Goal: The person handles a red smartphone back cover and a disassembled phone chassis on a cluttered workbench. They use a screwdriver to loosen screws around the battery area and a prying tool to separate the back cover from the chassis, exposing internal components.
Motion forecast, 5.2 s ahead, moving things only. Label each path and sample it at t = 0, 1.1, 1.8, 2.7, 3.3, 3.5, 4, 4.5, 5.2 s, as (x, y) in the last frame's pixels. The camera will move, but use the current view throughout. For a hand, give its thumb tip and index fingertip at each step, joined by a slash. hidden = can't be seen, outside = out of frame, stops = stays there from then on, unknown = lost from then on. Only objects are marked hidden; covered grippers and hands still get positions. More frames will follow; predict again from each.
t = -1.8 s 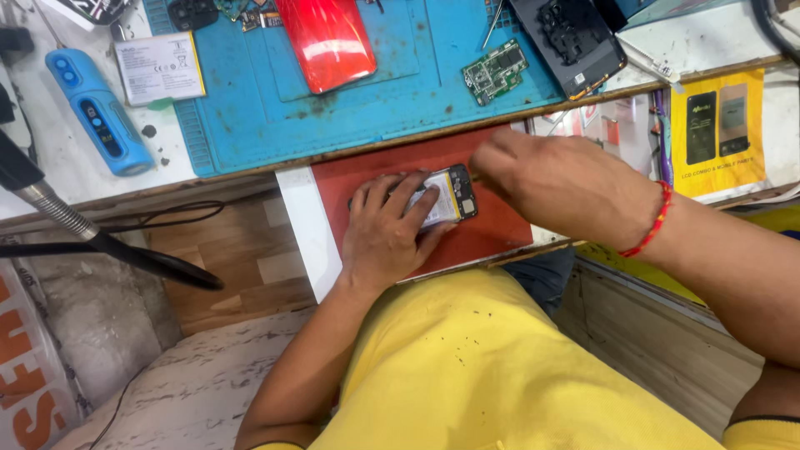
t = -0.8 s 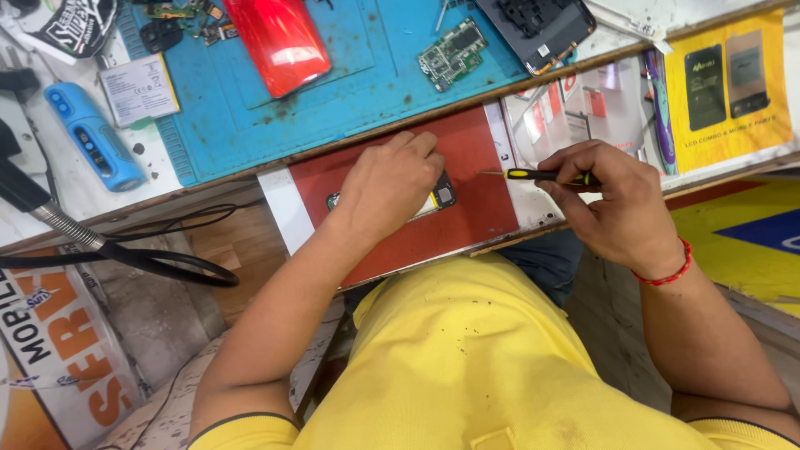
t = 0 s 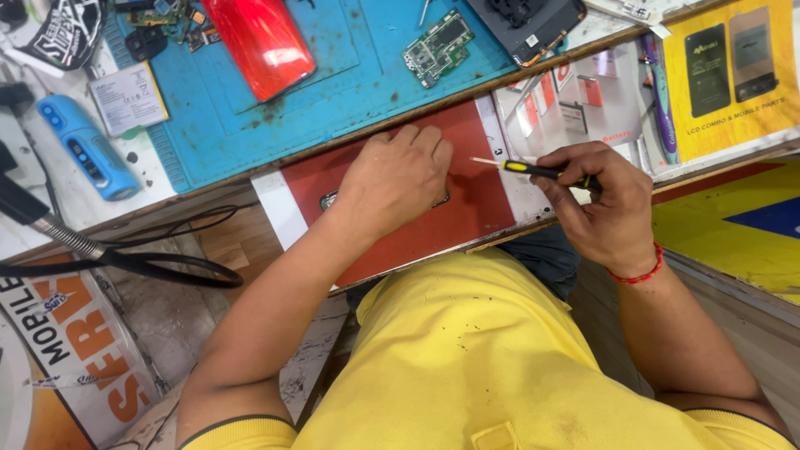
yellow and black screwdriver: (542, 171) (492, 186) (475, 188) (474, 186) (448, 177) (445, 180) (430, 183) (427, 180) (529, 173)
opened phone chassis with battery: (385, 200) (377, 194) (374, 194) (370, 198) (365, 200) (360, 207) (355, 202) (353, 201) (366, 189)
left hand: (438, 162)/(433, 155) (426, 214)/(413, 183) (427, 214)/(413, 184) (426, 213)/(413, 185) (423, 214)/(409, 184) (420, 217)/(401, 185) (416, 213)/(401, 174) (419, 210)/(400, 173) (421, 184)/(414, 186)
right hand: (545, 179)/(570, 175) (492, 188)/(510, 188) (477, 195)/(483, 191) (469, 201)/(471, 181) (459, 191)/(459, 168) (458, 188)/(459, 172) (448, 188)/(442, 174) (452, 183)/(442, 175) (531, 182)/(548, 176)

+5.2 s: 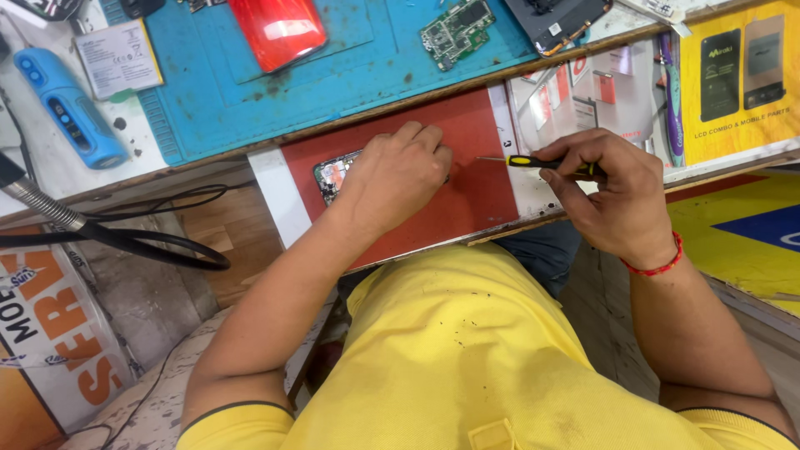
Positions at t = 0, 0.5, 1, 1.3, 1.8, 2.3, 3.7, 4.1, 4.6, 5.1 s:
yellow and black screwdriver: (545, 164) (556, 173) (601, 161) (539, 152) (498, 175) (494, 182) (464, 179) (453, 180) (461, 179) (467, 181)
opened phone chassis with battery: (379, 170) (383, 171) (396, 174) (389, 167) (383, 168) stops
left hand: (432, 169)/(425, 171) (437, 160)/(432, 153) (530, 27)/(530, 13) (450, 162)/(444, 148) (432, 190)/(431, 175) (433, 186)/(430, 175) (432, 183)/(419, 175) stops
right hand: (546, 173)/(564, 168) (557, 180)/(580, 178) (602, 157)/(659, 144) (531, 145)/(601, 132) (486, 178)/(538, 177) (483, 184)/(532, 186) (483, 191)/(486, 177) (486, 193)/(472, 182) (477, 184)/(477, 171) (479, 189)/(483, 177)

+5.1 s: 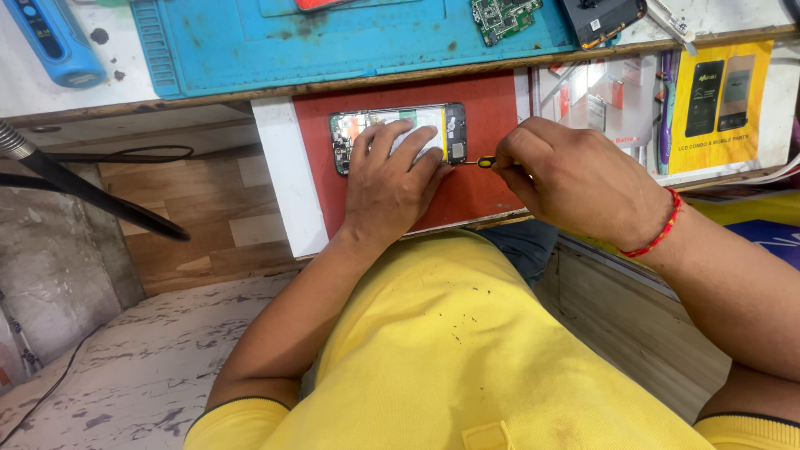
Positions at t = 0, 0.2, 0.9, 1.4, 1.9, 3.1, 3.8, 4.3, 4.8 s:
yellow and black screwdriver: (494, 162) (495, 161) (471, 164) (492, 157) (482, 161) (567, 171) (554, 169) (560, 168) (585, 162)
left hand: (446, 167)/(433, 157) (447, 168)/(434, 157) (449, 169)/(438, 156) (450, 169)/(441, 157) (450, 168)/(440, 154) (443, 173)/(447, 167) (445, 175)/(440, 172) (459, 158)/(454, 147) unknown
right hand: (505, 173)/(511, 160) (508, 172)/(513, 161) (506, 185)/(498, 171) (503, 177)/(505, 152) (516, 171)/(501, 159) (571, 180)/(596, 178) (557, 179)/(579, 178) (562, 178)/(587, 178) (582, 171)/(610, 173)

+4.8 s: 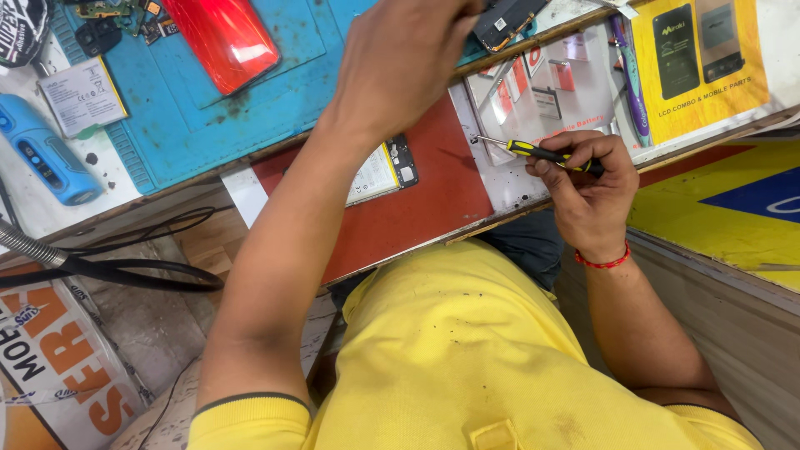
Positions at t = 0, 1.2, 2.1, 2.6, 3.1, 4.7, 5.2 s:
yellow and black screwdriver: (545, 154) (419, 194) (403, 199) (398, 200) (399, 200) (549, 159) (447, 180)
opened phone chassis with battery: (359, 175) (349, 177) (351, 182) (348, 184) stops
right hand: (545, 163)/(574, 160) (437, 214)/(432, 195) (427, 203)/(410, 184) (428, 206)/(417, 190) (428, 201)/(419, 186) (552, 168)/(587, 170) (450, 182)/(465, 179)

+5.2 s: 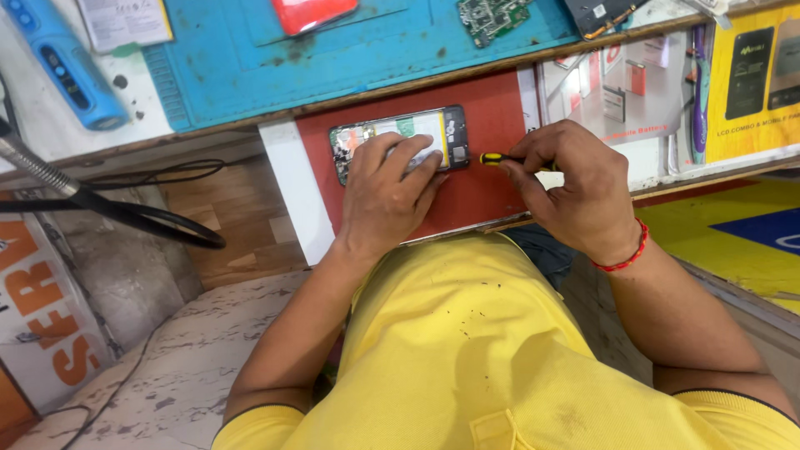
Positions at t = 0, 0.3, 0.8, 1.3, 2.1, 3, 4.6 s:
yellow and black screwdriver: (512, 160) (492, 159) (479, 161) (467, 161) (468, 152) (457, 152) (592, 166)
left hand: (441, 174)/(439, 154) (436, 176)/(435, 157) (439, 178)/(436, 159) (439, 178)/(436, 159) (438, 181)/(435, 161) (437, 177)/(433, 158) (583, 5)/outside
right hand: (512, 164)/(535, 161) (492, 167)/(514, 165) (483, 170)/(494, 167) (474, 171)/(484, 162) (483, 167)/(471, 154) (477, 161)/(467, 142) (587, 174)/(622, 167)

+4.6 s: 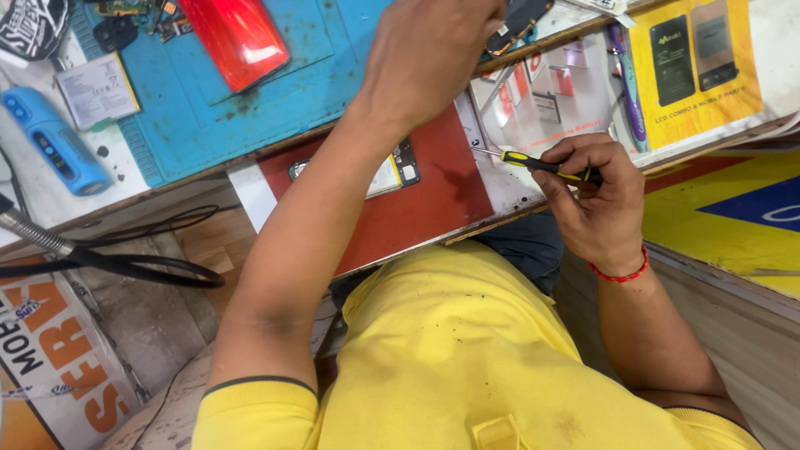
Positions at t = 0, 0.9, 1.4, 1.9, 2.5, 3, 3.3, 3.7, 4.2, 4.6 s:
yellow and black screwdriver: (544, 166) (435, 154) (407, 146) (400, 150) (395, 148) (392, 152) (390, 155) (388, 157) (412, 145) (513, 145)
left hand: (499, 20)/(494, 9) (398, 192)/(392, 177) (393, 197)/(391, 178) (393, 197)/(392, 178) (395, 195)/(391, 177) (395, 196)/(392, 178) (394, 194)/(390, 177) (404, 190)/(392, 169) (408, 164)/(394, 156) (393, 163)/(391, 160)
right hand: (542, 175)/(570, 165) (428, 161)/(441, 146) (438, 157)/(426, 147) (420, 154)/(408, 144) (414, 152)/(406, 136) (412, 154)/(404, 141) (408, 149)/(398, 129) (407, 150)/(395, 127) (445, 140)/(425, 142) (521, 151)/(532, 144)

